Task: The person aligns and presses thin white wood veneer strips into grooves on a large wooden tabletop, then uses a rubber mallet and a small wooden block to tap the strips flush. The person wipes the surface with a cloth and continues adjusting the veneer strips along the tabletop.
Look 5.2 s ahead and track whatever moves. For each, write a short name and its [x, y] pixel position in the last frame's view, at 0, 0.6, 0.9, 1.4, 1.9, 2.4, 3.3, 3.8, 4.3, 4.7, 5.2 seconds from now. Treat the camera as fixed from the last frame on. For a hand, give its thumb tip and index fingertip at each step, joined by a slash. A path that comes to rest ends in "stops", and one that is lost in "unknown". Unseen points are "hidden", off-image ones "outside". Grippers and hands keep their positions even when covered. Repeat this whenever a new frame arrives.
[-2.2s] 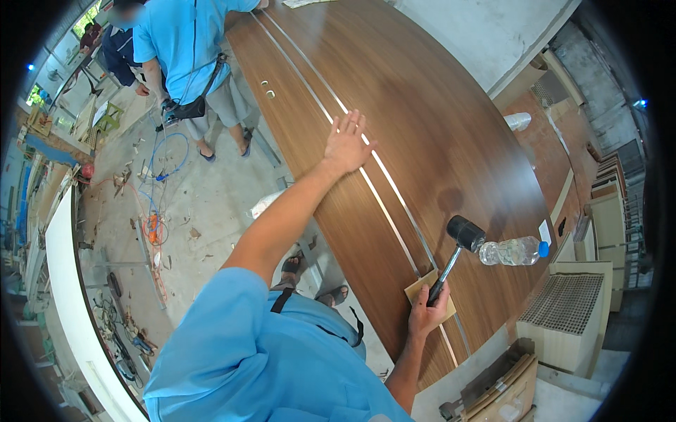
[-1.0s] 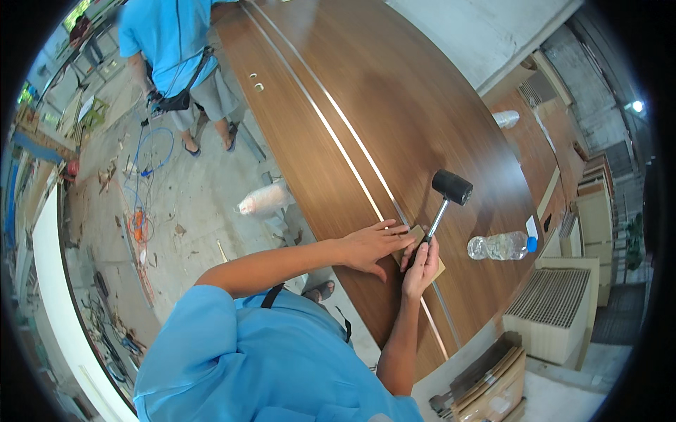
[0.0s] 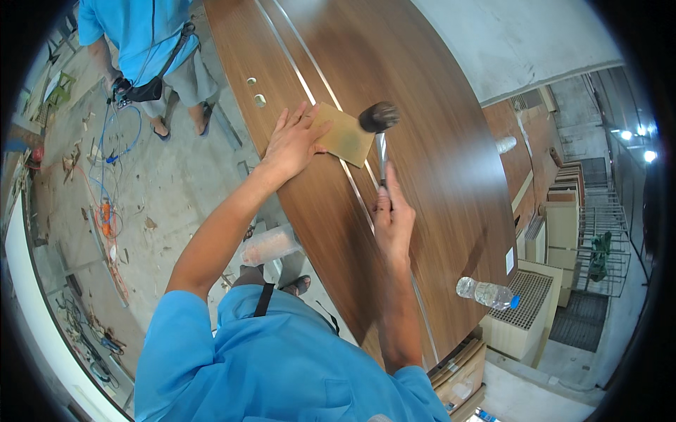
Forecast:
black rubber mallet: [380, 137] [372, 92] [360, 76] [342, 41] [334, 27] [388, 113] [406, 194] [410, 272] [422, 323] [439, 356] [436, 364]
small flat wooden block: [344, 135] [332, 98] [327, 86] [314, 58] [297, 33] [346, 121] [360, 177] [386, 250] [404, 307] [418, 328] [414, 336]
left hand: [323, 147]/[329, 122] [313, 110]/[318, 87] [309, 98]/[313, 76] [298, 70]/[302, 50] [285, 45]/[285, 29] [324, 131]/[329, 106] [341, 190]/[352, 164] [365, 262]/[383, 241] [386, 312]/[406, 299] [404, 331]/[424, 322] [398, 342]/[420, 330]
right hand: [381, 192]/[389, 166] [368, 145]/[376, 119] [359, 125]/[366, 101] [341, 79]/[347, 60] [337, 57]/[342, 45] [384, 166]/[395, 143] [393, 246]/[405, 225] [391, 316]/[407, 300] [398, 353]/[414, 344] [408, 374]/[425, 369] [405, 379]/[416, 373]

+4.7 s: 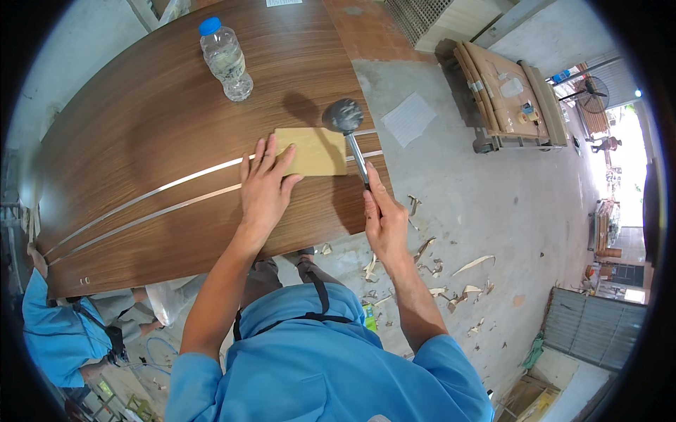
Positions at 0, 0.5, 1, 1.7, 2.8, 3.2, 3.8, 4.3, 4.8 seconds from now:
black rubber mallet: [351, 135] [380, 136] [271, 130] [133, 221] [73, 206] [52, 217] hidden [37, 317] [49, 337]
small flat wooden block: [309, 152] [310, 163] [196, 203] [65, 246] [51, 258] [43, 276] [28, 281] [44, 316] [54, 336]
left hand: [299, 177]/[292, 147] [308, 191]/[297, 158] [244, 204]/[205, 174] [88, 227]/[74, 233] [82, 247]/[72, 251] [80, 267]/[65, 272] [159, 334]/[158, 328] [171, 349]/[174, 347] [198, 357]/[201, 356]
right hand: [362, 191]/[364, 163] [379, 194]/[386, 171] [299, 183]/[295, 156] [159, 262]/[153, 238] [87, 243]/[87, 221] [70, 257]/[70, 241] [26, 279]/[28, 279] [41, 319]/[44, 320] [50, 339]/[50, 339]

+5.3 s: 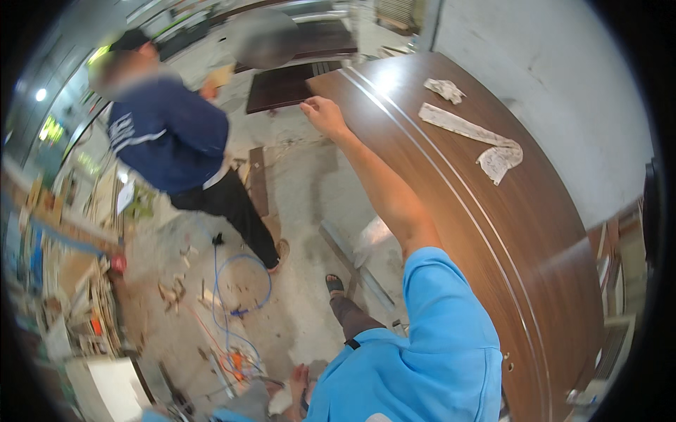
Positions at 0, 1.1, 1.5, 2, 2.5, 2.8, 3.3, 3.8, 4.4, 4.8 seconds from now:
long stained white cloth: [481, 140] [408, 107] [448, 161] [454, 185] [463, 236] [447, 255] [472, 341] [444, 299] [430, 261] [433, 221]
left hand: [305, 367]/[304, 364] [254, 184]/[256, 184] [325, 91]/[335, 83] [425, 162]/[433, 138] [432, 249]/[440, 250] [394, 138]/[400, 121] [385, 136]/[393, 119] [379, 127]/[388, 115] [358, 134]/[363, 120] [345, 136]/[346, 118]
right hand: [304, 104]/[309, 106] [343, 101]/[356, 93] [424, 174]/[444, 174] [386, 327]/[398, 334] [456, 249]/[483, 260] [448, 272]/[466, 272] [483, 363]/[479, 385] [470, 324]/[491, 336] [409, 230]/[425, 209] [395, 208]/[398, 176]

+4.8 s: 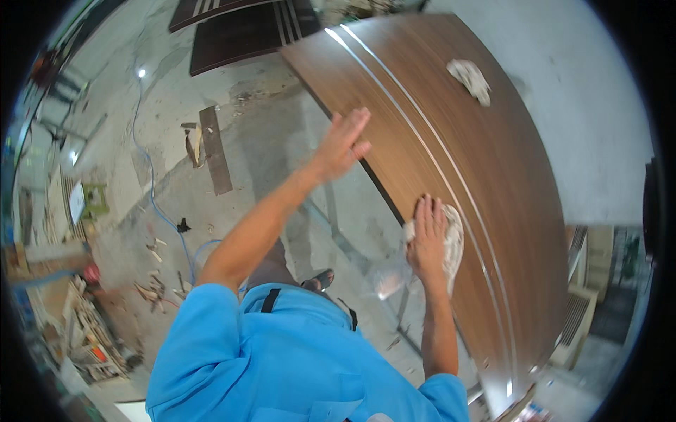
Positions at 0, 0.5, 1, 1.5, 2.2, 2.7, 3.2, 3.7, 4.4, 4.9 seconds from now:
long stained white cloth: [448, 243] [312, 65] [481, 131] [416, 89] [422, 85] [419, 98] [420, 98] [420, 95] [369, 55] [354, 70]
left hand: [362, 146]/[363, 117] [226, 237]/[224, 232] [212, 138]/[215, 135] [325, 60]/[331, 74] [340, 52]/[347, 53] [339, 52]/[348, 48] [340, 47]/[345, 45] [341, 50]/[344, 48] [327, 55]/[335, 55] [338, 44]/[343, 42]
right hand: [413, 233]/[423, 200] [303, 64]/[305, 41] [486, 109]/[506, 111] [420, 75]/[428, 65] [428, 113]/[436, 128] [421, 128]/[430, 145] [421, 126]/[432, 145] [420, 125]/[431, 143] [341, 59]/[363, 57] [329, 57]/[343, 56]

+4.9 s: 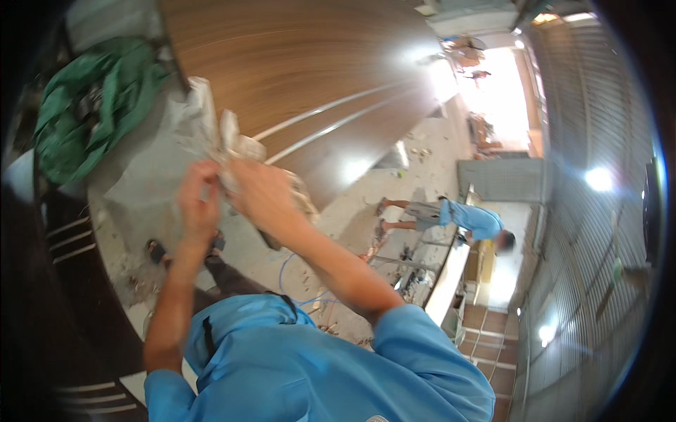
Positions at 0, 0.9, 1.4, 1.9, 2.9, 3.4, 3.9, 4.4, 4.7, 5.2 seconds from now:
long stained white cloth: [238, 153] [252, 191] [298, 86] [301, 83] [294, 86] stops
left hand: [216, 174]/[220, 166] [240, 199]/[244, 197] [226, 169]/[217, 150] [241, 182]/[236, 177] [232, 163]/[230, 176] [229, 160]/[230, 173] [227, 165]/[224, 173] [233, 173]/[233, 188] [233, 180]/[236, 195] [230, 178]/[232, 187]
right hand: [231, 187]/[235, 167] [257, 207]/[251, 186] [328, 75]/[337, 79] [326, 84]/[338, 85] [323, 86]/[334, 84] stops

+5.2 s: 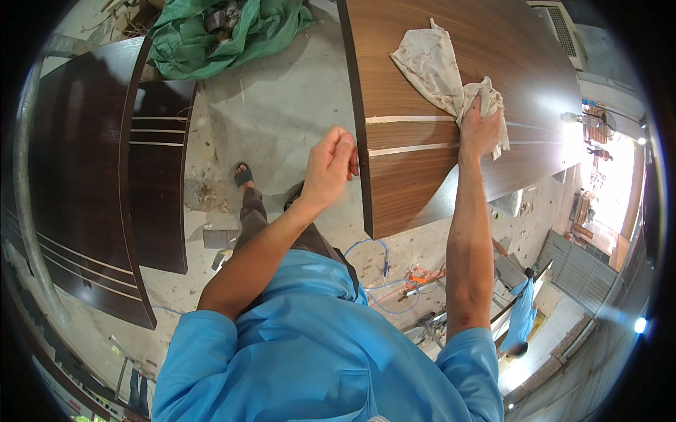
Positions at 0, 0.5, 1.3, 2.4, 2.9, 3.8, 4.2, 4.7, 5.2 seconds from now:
long stained white cloth: [447, 81] [446, 82] [445, 83] [440, 88] [439, 86] [442, 87] [441, 88] [441, 94] [401, 125]
left hand: [360, 142]/[357, 152] [362, 142]/[356, 147] [362, 154]/[352, 159] [352, 148]/[353, 147] [351, 157]/[363, 150] [346, 154]/[357, 152] [338, 148]/[353, 146] [349, 145]/[352, 131] [364, 144]/[364, 135]
right hand: [476, 95]/[485, 102] [477, 95]/[485, 103] [474, 97]/[482, 104] [471, 95]/[480, 104] [470, 95]/[479, 104] [471, 94]/[480, 104] [472, 93]/[481, 102] [474, 96]/[491, 98] [410, 141]/[420, 126]

